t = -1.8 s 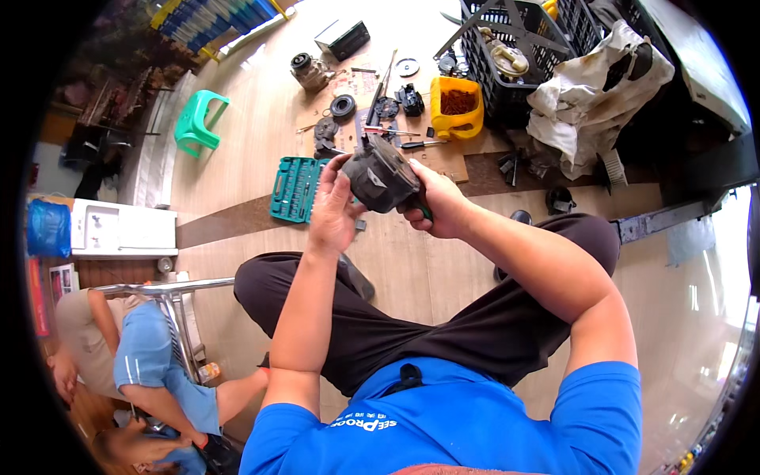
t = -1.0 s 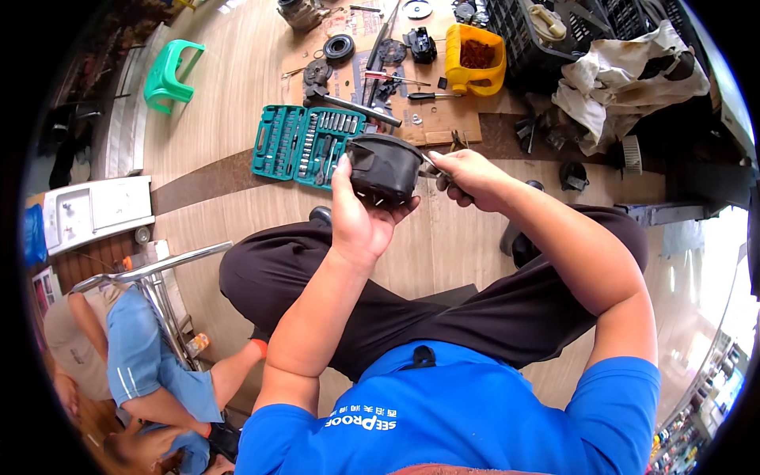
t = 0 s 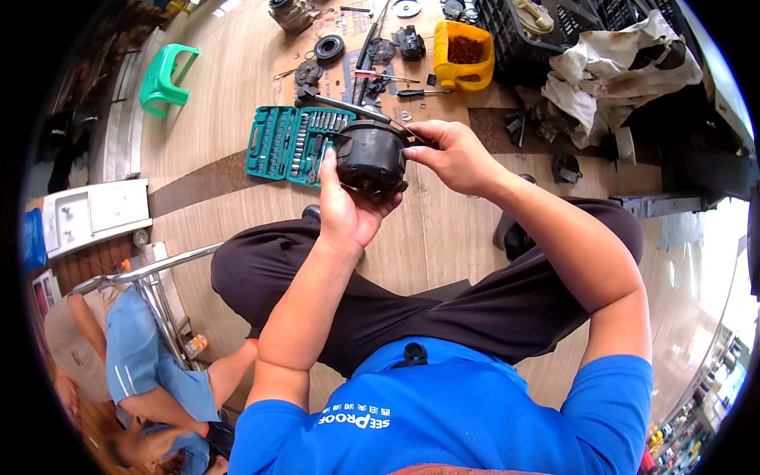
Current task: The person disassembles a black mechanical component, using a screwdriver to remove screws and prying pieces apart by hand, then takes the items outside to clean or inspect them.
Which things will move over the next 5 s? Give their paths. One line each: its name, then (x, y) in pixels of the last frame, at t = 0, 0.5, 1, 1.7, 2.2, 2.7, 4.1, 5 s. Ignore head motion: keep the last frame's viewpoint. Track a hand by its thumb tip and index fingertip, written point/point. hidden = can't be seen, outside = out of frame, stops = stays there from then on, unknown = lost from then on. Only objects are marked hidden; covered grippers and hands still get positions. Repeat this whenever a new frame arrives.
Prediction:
black round motor housing: (370, 157) (396, 167) (391, 160) (380, 161) (377, 164) (387, 161) (400, 206) (400, 206)
small green-handled screwdriver: (414, 135) (429, 133) (403, 124) (406, 129) (415, 128) (419, 129) hidden hidden
left hand: (325, 151)/(376, 149) (353, 158)/(409, 173) (364, 153)/(386, 140) (337, 145)/(369, 133) (355, 161)/(373, 142) (370, 157)/(376, 140) (402, 193)/(375, 197) (397, 195)/(382, 192)
right hand: (407, 153)/(400, 138) (425, 146)/(432, 148) (412, 150)/(409, 129) (391, 146)/(394, 134) (402, 140)/(405, 137) (408, 145)/(411, 139) (479, 184)/(478, 183) (415, 213)/(414, 208)

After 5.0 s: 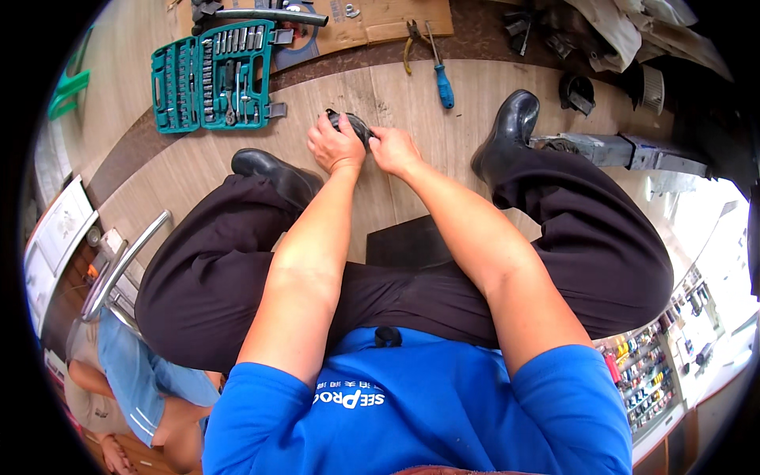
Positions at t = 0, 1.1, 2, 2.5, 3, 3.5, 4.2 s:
small green-handled screwdriver: hidden hidden hidden (387, 61) (371, 17) stops
blue-handled screwdriver: (441, 71) (441, 71) (441, 71) (441, 71) (439, 75) (436, 79) (381, 130)
right hand: (371, 140)/(370, 130) (375, 135)/(374, 124) (369, 130)/(366, 121) (386, 70)/(389, 63) (406, 39)/(421, 24) (438, 105)/(451, 102) (393, 144)/(398, 140)

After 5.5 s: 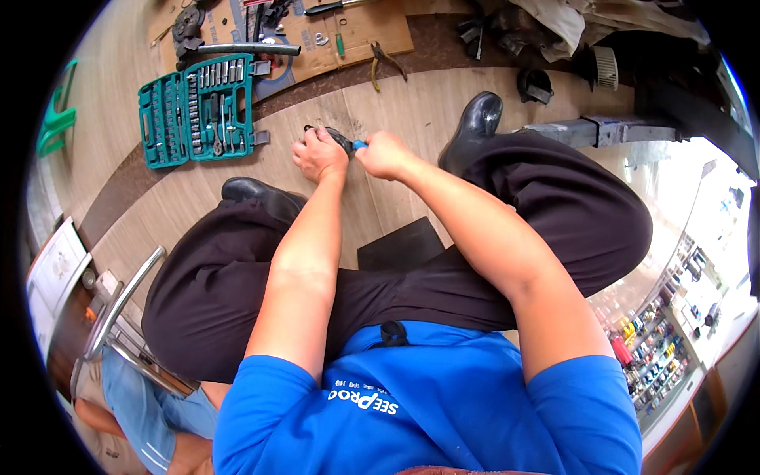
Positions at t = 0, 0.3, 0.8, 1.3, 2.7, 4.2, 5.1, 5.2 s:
right hand: (363, 154)/(367, 152) (358, 162)/(356, 147) (361, 159)/(358, 141) (357, 161)/(354, 143) (362, 160)/(362, 141) (354, 154)/(359, 144) (368, 152)/(365, 145) (368, 151)/(365, 146)

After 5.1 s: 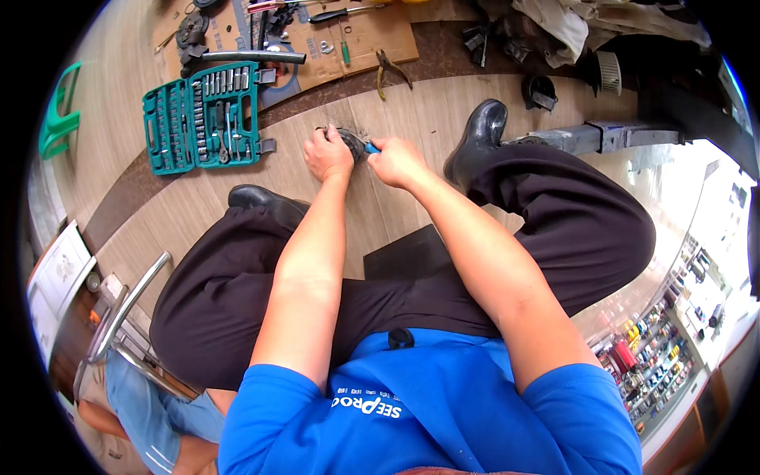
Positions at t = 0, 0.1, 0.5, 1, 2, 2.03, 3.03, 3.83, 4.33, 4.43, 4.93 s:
black round motor housing: (346, 145) (347, 145) (348, 145) (344, 144) (341, 142) (341, 142) (328, 133) (340, 134) stops
blue-handled screwdriver: (367, 146) (367, 145) (368, 149) (368, 159) (365, 153) (365, 154) (370, 127) (367, 132) (368, 136) (368, 137) (379, 132)
left hand: (332, 126)/(321, 130) (335, 128)/(323, 130) (337, 132)/(326, 131) (335, 132)/(324, 131) (333, 130)/(322, 131) (332, 130)/(321, 130) (340, 126)/(300, 117) (334, 126)/(320, 119) stops
right hand: (376, 158)/(373, 151) (377, 158)/(373, 152) (374, 160)/(374, 146) (372, 176)/(375, 157) (368, 168)/(372, 150) (367, 170)/(372, 151) (375, 132)/(374, 128) (374, 141)/(373, 139) (375, 146)/(376, 142) (373, 152)/(375, 142) (382, 146)/(381, 138)

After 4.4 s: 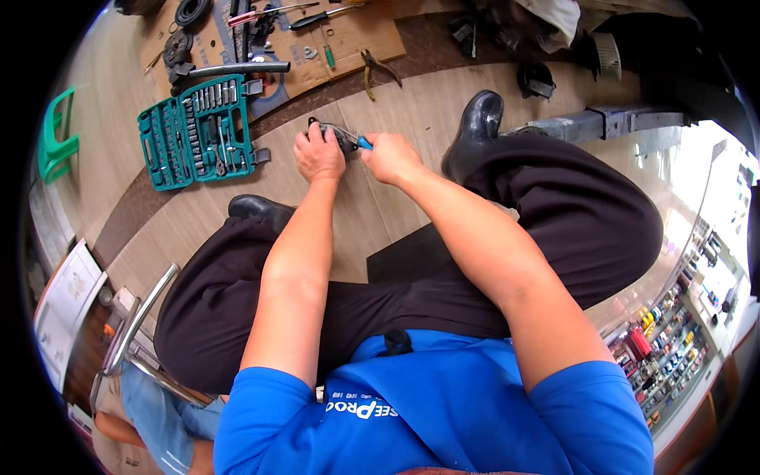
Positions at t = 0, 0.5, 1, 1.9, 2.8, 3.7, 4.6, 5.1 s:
right hand: (366, 154)/(368, 144) (374, 148)/(374, 140) (369, 145)/(368, 142) (365, 159)/(370, 152) (364, 156)/(370, 154) (369, 148)/(377, 147) (352, 156)/(358, 162) (371, 148)/(382, 149)

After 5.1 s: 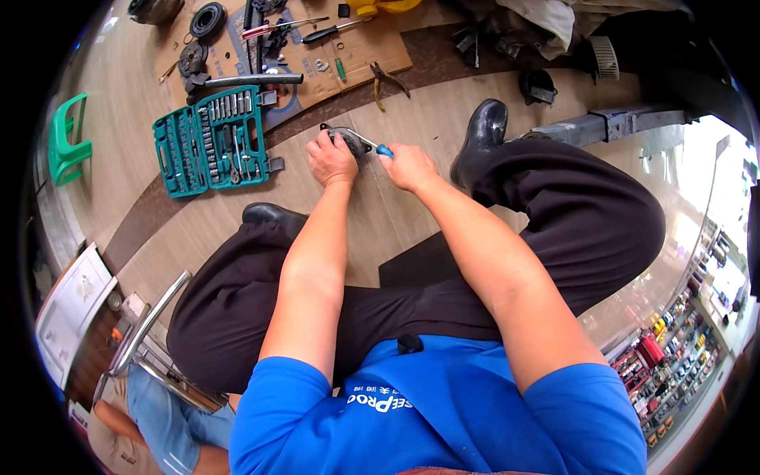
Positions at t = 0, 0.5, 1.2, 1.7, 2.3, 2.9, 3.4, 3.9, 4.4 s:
blue-handled screwdriver: (379, 148) (372, 156) (407, 115) (379, 144) (375, 146) (371, 149) (370, 150) (364, 154) (367, 147)
left hand: (338, 135)/(324, 130) (335, 133)/(322, 129) (312, 127)/(300, 138) (338, 122)/(308, 133) (341, 125)/(317, 133) (340, 123)/(314, 132) (335, 117)/(310, 126) stops
right hand: (382, 158)/(391, 159) (375, 161)/(382, 167) (402, 122)/(406, 135) (381, 154)/(389, 154) (384, 158)/(390, 157) (384, 170)/(382, 164) (374, 165)/(377, 163) (371, 168)/(373, 170) (373, 162)/(377, 162)

